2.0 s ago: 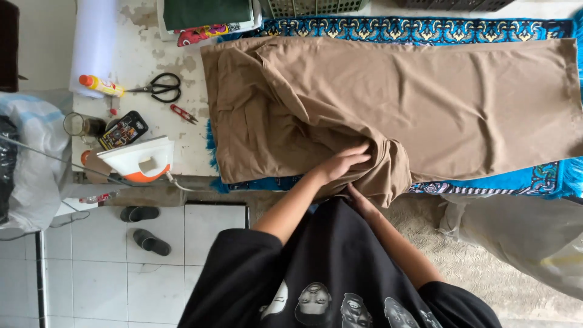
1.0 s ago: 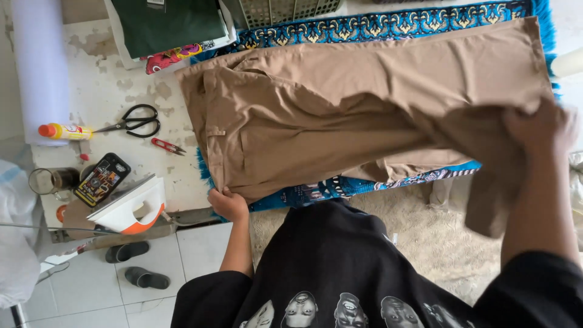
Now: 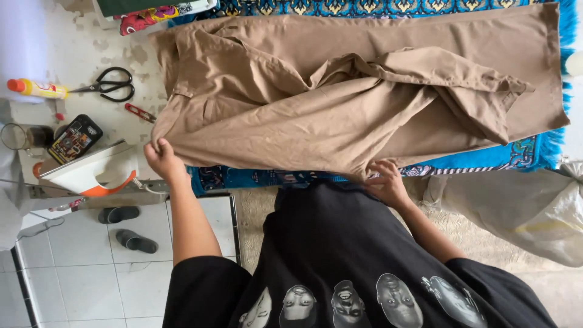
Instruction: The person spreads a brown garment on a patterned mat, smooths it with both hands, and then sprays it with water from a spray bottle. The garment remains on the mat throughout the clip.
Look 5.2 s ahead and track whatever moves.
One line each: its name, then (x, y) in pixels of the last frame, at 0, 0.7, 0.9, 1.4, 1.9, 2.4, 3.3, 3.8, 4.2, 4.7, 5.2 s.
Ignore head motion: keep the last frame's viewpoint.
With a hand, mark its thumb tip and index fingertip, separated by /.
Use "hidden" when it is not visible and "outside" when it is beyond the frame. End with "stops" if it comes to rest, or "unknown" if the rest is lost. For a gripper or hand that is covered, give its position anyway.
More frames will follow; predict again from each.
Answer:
brown trousers: (360, 96) (338, 95) (341, 103) (336, 103) (345, 102) (345, 104) (340, 103) (335, 104) (341, 104) (359, 96) (366, 98)
left hand: (162, 140)/(162, 144) (185, 148)/(184, 143) (192, 155)/(187, 149) (187, 172)/(173, 158) (197, 144)/(186, 145) (198, 149)/(183, 147) (198, 151)/(174, 144) (200, 149)/(174, 141) (200, 150)/(172, 142) (262, 144)/(247, 130) (338, 88)/(342, 60)
right hand: (361, 187)/(364, 182) (360, 173)/(359, 169) (350, 185)/(354, 179) (357, 191)/(357, 190) (345, 187)/(349, 187) (350, 191)/(352, 192) (351, 184)/(352, 183) (352, 182)/(354, 182) (351, 189)/(352, 189) (478, 136)/(480, 133) (509, 90)/(505, 73)

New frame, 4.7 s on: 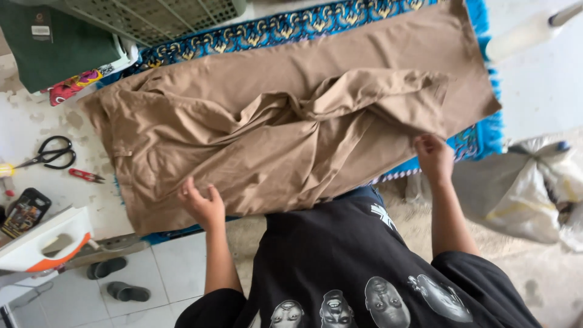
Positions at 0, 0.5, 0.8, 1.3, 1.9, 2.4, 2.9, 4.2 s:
brown trousers: (296, 123) (306, 122) (311, 121) (310, 116) (319, 109) (301, 124) (304, 118) (305, 123)
left hand: (209, 187)/(189, 178) (270, 121)/(265, 95) (226, 116)/(232, 108) (210, 84)/(201, 84) (187, 78)/(186, 70) (345, 161)/(330, 146) (349, 169)/(339, 159) (309, 215)/(286, 216)
right hand: (417, 140)/(419, 136) (442, 88)/(434, 74) (504, 78)/(493, 66) (505, 26)/(502, 32) (542, 2)/outside (456, 81)/(476, 81) (484, 34)/(493, 40) (483, 79)/(489, 84)

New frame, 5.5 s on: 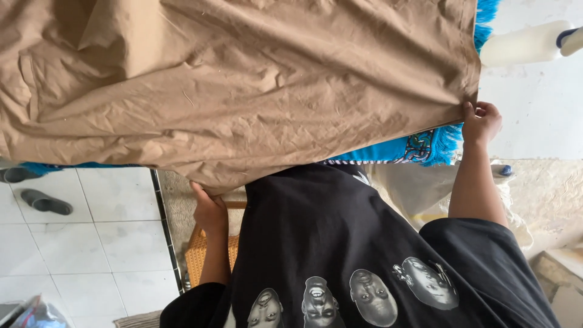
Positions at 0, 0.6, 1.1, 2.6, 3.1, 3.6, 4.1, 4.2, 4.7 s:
brown trousers: (228, 73) (233, 64) (237, 69) (233, 59) (250, 50) (266, 51) (262, 61) (262, 63) (261, 71)
left hand: (210, 196)/(192, 178) (219, 183)/(200, 172) (221, 190)/(203, 165) outside outside (272, 65)/(257, 34) (293, 157)/(288, 148) (289, 163)/(280, 155) (238, 168)/(239, 161)
right hand: (468, 102)/(475, 105) (451, 109)/(468, 112) (454, 109)/(482, 104) outside outside (431, 96)/(459, 81) (465, 108)/(471, 109) (465, 108)/(470, 109) (454, 115)/(466, 114)

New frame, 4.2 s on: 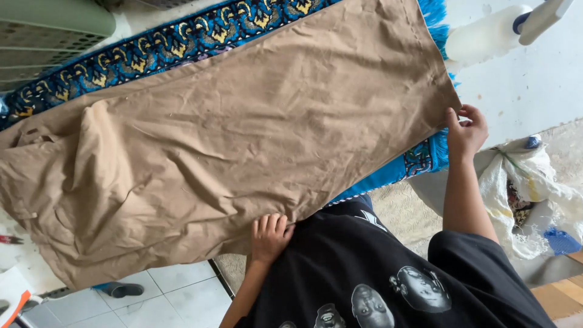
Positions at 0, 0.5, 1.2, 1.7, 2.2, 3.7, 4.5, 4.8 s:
brown trousers: (239, 144) (241, 148) (232, 154) (236, 149) (235, 155) (219, 177) (215, 173) (217, 171)
left hand: (294, 223)/(283, 218) (251, 240)/(250, 234) (241, 254)/(227, 251) (244, 244)/(239, 245) (245, 262)/(239, 252) (251, 253)/(248, 242) (238, 258)/(233, 248) (213, 257)/(225, 251)
right hand: (452, 110)/(458, 108) (446, 115)/(458, 110) (454, 101)/(459, 109) (456, 97)/(462, 99) (457, 98)/(465, 105) (255, 251)/(257, 250) (363, 234)/(362, 236) (390, 205)/(395, 201)

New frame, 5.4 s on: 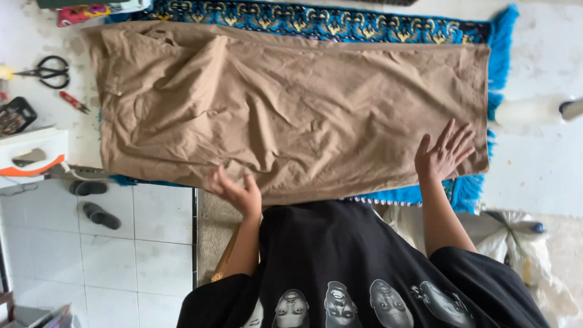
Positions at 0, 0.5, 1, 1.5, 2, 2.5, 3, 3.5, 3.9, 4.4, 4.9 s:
brown trousers: (291, 117) (291, 112) (281, 114) (281, 109) (285, 100) (289, 103) (290, 107) (288, 111) (289, 109) (287, 109) (288, 103)
left hand: (246, 172)/(219, 164) (228, 73)/(217, 58) (222, 44)/(215, 51) (216, 29)/(214, 35) (295, 70)/(294, 47) (240, 43)/(233, 24) (289, 51)/(282, 44) (302, 45)/(293, 49) (302, 49)/(295, 49) (301, 47)/(296, 50) (313, 63)/(318, 45)
right hand: (426, 137)/(455, 119) (435, 127)/(456, 116) (443, 60)/(440, 57) (450, 52)/(451, 51) (364, 74)/(375, 48) (446, 77)/(472, 65) (335, 48)/(342, 40) (335, 58)/(341, 54) (333, 54)/(340, 54) (292, 117)/(290, 90) (353, 84)/(355, 56)

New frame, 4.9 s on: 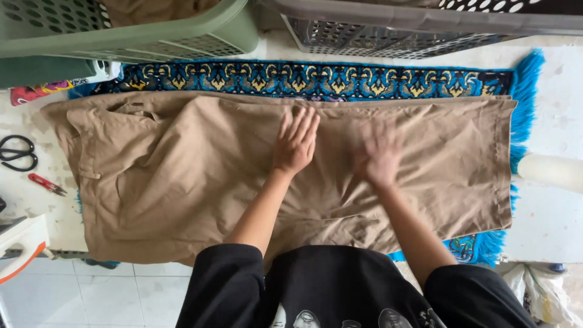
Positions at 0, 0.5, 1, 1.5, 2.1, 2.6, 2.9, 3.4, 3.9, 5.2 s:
brown trousers: (290, 178) (292, 175) (292, 176) (290, 171) (296, 174) (303, 177) (300, 183) (300, 182) (297, 181) (242, 192)
left hand: (315, 134)/(320, 115) (208, 104)/(207, 92) (192, 94)/(200, 99) (320, 209)/(308, 188) (289, 246)/(262, 230) (325, 243)/(315, 221) (327, 247)/(304, 223) (277, 187)/(256, 168) (329, 183)/(322, 158) (105, 142)/(79, 130)
right hand: (360, 147)/(362, 121) (461, 105)/(469, 83) (466, 105)/(470, 100) (343, 208)/(345, 194) (429, 222)/(456, 211) (472, 213)/(496, 203) (412, 196)/(434, 180) (469, 175)/(489, 156) (407, 132)/(416, 105) (289, 206)/(309, 183)

